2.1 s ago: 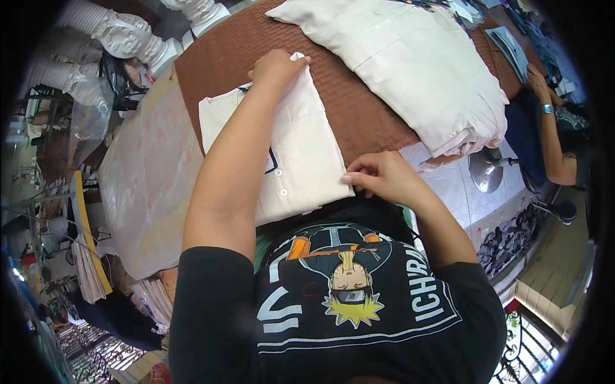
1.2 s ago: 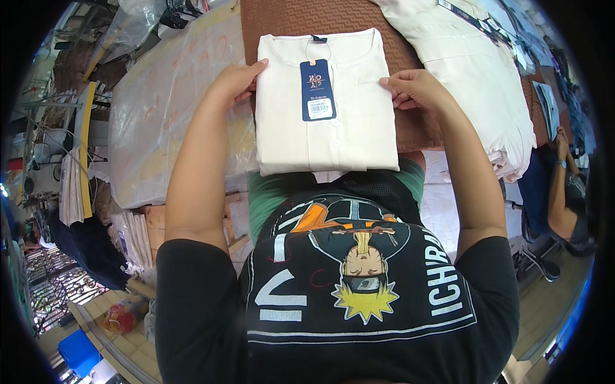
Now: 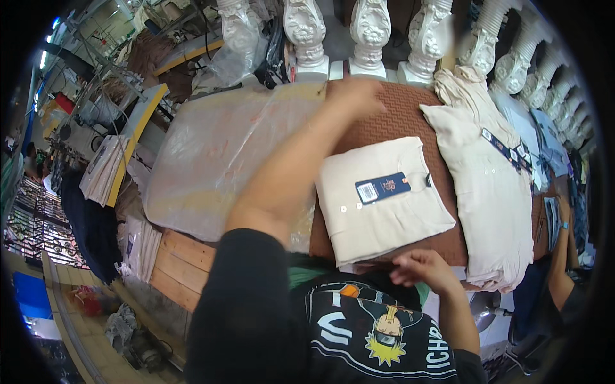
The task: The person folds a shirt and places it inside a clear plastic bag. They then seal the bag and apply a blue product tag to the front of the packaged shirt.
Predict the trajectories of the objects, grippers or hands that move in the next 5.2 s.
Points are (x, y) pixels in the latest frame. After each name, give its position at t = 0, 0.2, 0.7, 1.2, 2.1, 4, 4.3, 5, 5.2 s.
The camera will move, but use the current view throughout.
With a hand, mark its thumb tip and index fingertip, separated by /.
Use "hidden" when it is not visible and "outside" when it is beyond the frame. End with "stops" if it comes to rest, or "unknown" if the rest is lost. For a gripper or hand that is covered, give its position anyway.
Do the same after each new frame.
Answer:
clear plastic bag: (234, 60) (213, 65) (279, 139) (454, 197) (442, 216) (248, 123) (251, 135) (268, 199) (289, 258)
left hand: (374, 109)/(370, 89) (231, 53)/(215, 45) (344, 70)/(344, 34) (427, 111)/(427, 101) (289, 31)/(376, 90) (161, 50)/(162, 47) unknown
right hand: (400, 257)/(395, 257) (402, 252)/(397, 247) (333, 93)/(335, 78) (517, 132)/(506, 127) (499, 132)/(509, 116) (391, 127)/(392, 102) (364, 252)/(357, 222) (310, 151)/(304, 145) (286, 103)/(272, 105)

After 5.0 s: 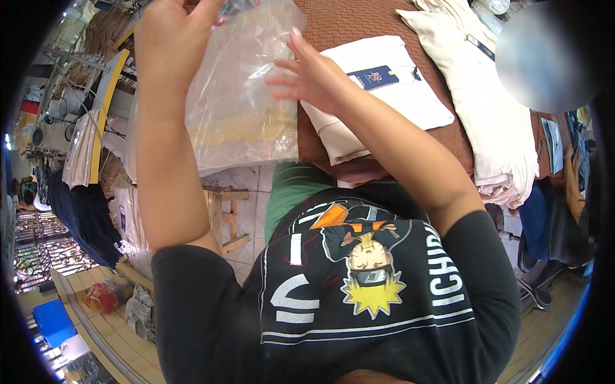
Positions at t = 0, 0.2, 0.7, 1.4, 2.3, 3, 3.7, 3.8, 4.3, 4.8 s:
folded cream shirt: (377, 94) (377, 94) (377, 94) (369, 96) (360, 98) (355, 96) (350, 97) stops
clear plastic bag: (245, 72) (269, 90) (231, 94) (231, 94) (231, 94) (231, 94) (233, 95) (232, 95) (231, 88) (231, 83)
blue product tag: (372, 78) (372, 78) (372, 78) (368, 79) (363, 79) (367, 84) (362, 86) (359, 86) (356, 88) (354, 89)
left hand: outside outside (279, 77)/(274, 74) (324, 98)/(313, 97) (315, 85)/(310, 91) (308, 95)/(287, 82) (271, 80)/(275, 82) (277, 80)/(280, 81) (281, 78)/(282, 81) (289, 95)/(292, 97)
right hand: (289, 40)/(284, 45) (259, 5)/(245, 15) (381, 58)/(369, 55) (414, 74)/(415, 78) (330, 59)/(317, 43) (324, 76)/(313, 77) (318, 78)/(305, 75) (316, 78)/(302, 77) (310, 85)/(293, 80) (306, 79)/(290, 71)

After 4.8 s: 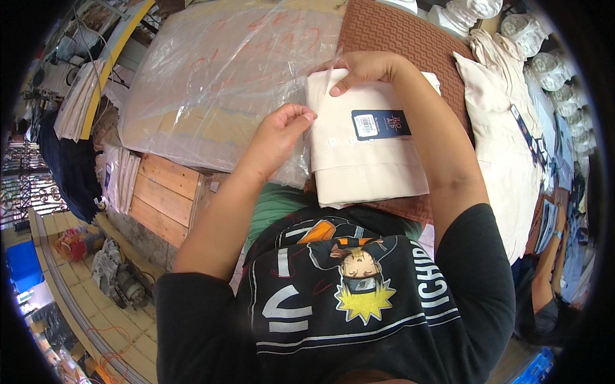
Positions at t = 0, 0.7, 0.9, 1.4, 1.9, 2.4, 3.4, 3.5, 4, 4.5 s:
folded cream shirt: (371, 136) (375, 136) (377, 136) (374, 127) (367, 122) (369, 120) (346, 124) (345, 121) (347, 116) (348, 108)
clear plastic bag: (252, 91) (243, 111) (247, 113) (253, 107) (252, 105) (250, 97) (227, 100) stops
blue product tag: (381, 124) (380, 121) (380, 120) (372, 103) (365, 98) (365, 99) (357, 102) (356, 101) (358, 95) (357, 93)
left hand: (311, 115)/(313, 116) (305, 157)/(294, 133) (305, 157)/(298, 138) (288, 139)/(282, 125) (300, 128)/(293, 116) (328, 93)/(308, 69) (267, 139)/(257, 123) (264, 130)/(257, 118) (260, 124)/(256, 121) (276, 132)/(275, 122)
right hand: (334, 98)/(319, 78) (353, 188)/(339, 142) (342, 195)/(326, 166) (319, 150)/(303, 131) (304, 143)/(298, 125) (431, 122)/(442, 116) (304, 164)/(303, 144) (287, 156)/(286, 140) (283, 119)/(282, 116) (299, 120)/(296, 113)

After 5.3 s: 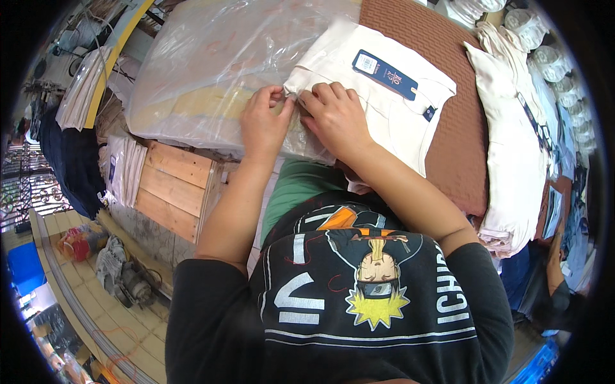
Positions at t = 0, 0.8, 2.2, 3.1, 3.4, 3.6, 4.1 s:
folded cream shirt: (375, 94) (374, 90) (372, 96) (405, 136) (403, 133) stops
clear plastic bag: (259, 67) (253, 61) (273, 36) (420, 50) (425, 57) stops
blue product tag: (384, 75) (385, 72) (383, 76) (416, 139) (411, 120) stops
left hand: (288, 99)/(279, 91) (293, 91)/(289, 91) (359, 42)/(351, 33) (434, 115)/(439, 106) (347, 98)/(334, 89) (344, 116)/(331, 112) (343, 110)/(336, 110)
right hand: (310, 116)/(308, 99) (308, 92)/(308, 89) (423, 115)/(421, 116) (420, 196)/(414, 194) (471, 161)/(466, 160) (456, 129)/(449, 130) (447, 136)/(439, 136)

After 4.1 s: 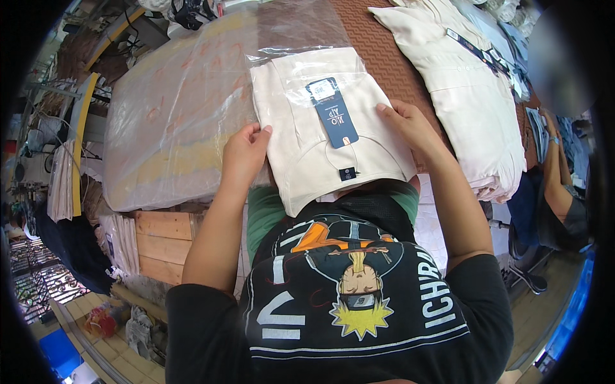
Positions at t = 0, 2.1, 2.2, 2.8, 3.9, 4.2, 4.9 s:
folded cream shirt: (329, 125) (314, 128) (314, 129) (321, 122) (330, 135) (334, 125) (358, 113)
clear plastic bag: (300, 48) (300, 48) (300, 48) (311, 37) (338, 46) (337, 40) (351, 62)
blue product tag: (332, 112) (328, 92) (328, 92) (320, 102) (328, 132) (331, 126) (369, 125)
left hand: (268, 130)/(265, 132) (282, 147)/(319, 139) (281, 146)/(319, 140) (329, 90)/(313, 73) (369, 105)/(377, 96) (376, 97)/(387, 91) (310, 127)/(323, 85)
right hand: (377, 109)/(374, 112) (367, 115)/(312, 118) (366, 115)/(312, 118) (353, 116)/(304, 122) (342, 146)/(316, 145) (343, 133)/(322, 135) (389, 129)/(359, 126)

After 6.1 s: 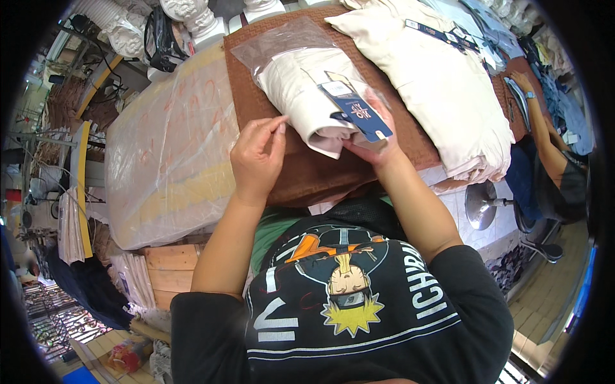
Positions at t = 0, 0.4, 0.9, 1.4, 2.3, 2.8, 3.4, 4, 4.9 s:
folded cream shirt: (315, 98) (333, 114) (331, 114) (322, 105) (317, 92) stops
clear plastic bag: (298, 72) (311, 94) (309, 94) (306, 82) (299, 76) (303, 76) stops
blue product tag: (357, 110) (378, 132) (381, 131) (371, 122) (345, 118) (350, 117) (355, 120) (355, 120) (353, 114)
left hand: (281, 127)/(283, 119) (320, 159)/(325, 141) (324, 154)/(331, 138) (313, 149)/(317, 131) (313, 132)/(321, 107) (324, 124)/(329, 106) (320, 119)/(329, 105) (325, 111)/(329, 105) (332, 115)/(336, 107)
right hand: (368, 92)/(337, 89) (429, 146)/(378, 134) (355, 188)/(377, 161) (334, 134)/(330, 124) (371, 148)/(383, 121) (372, 139)/(372, 133) (378, 147)/(378, 141) (381, 145)/(380, 141) (371, 145)/(369, 137)

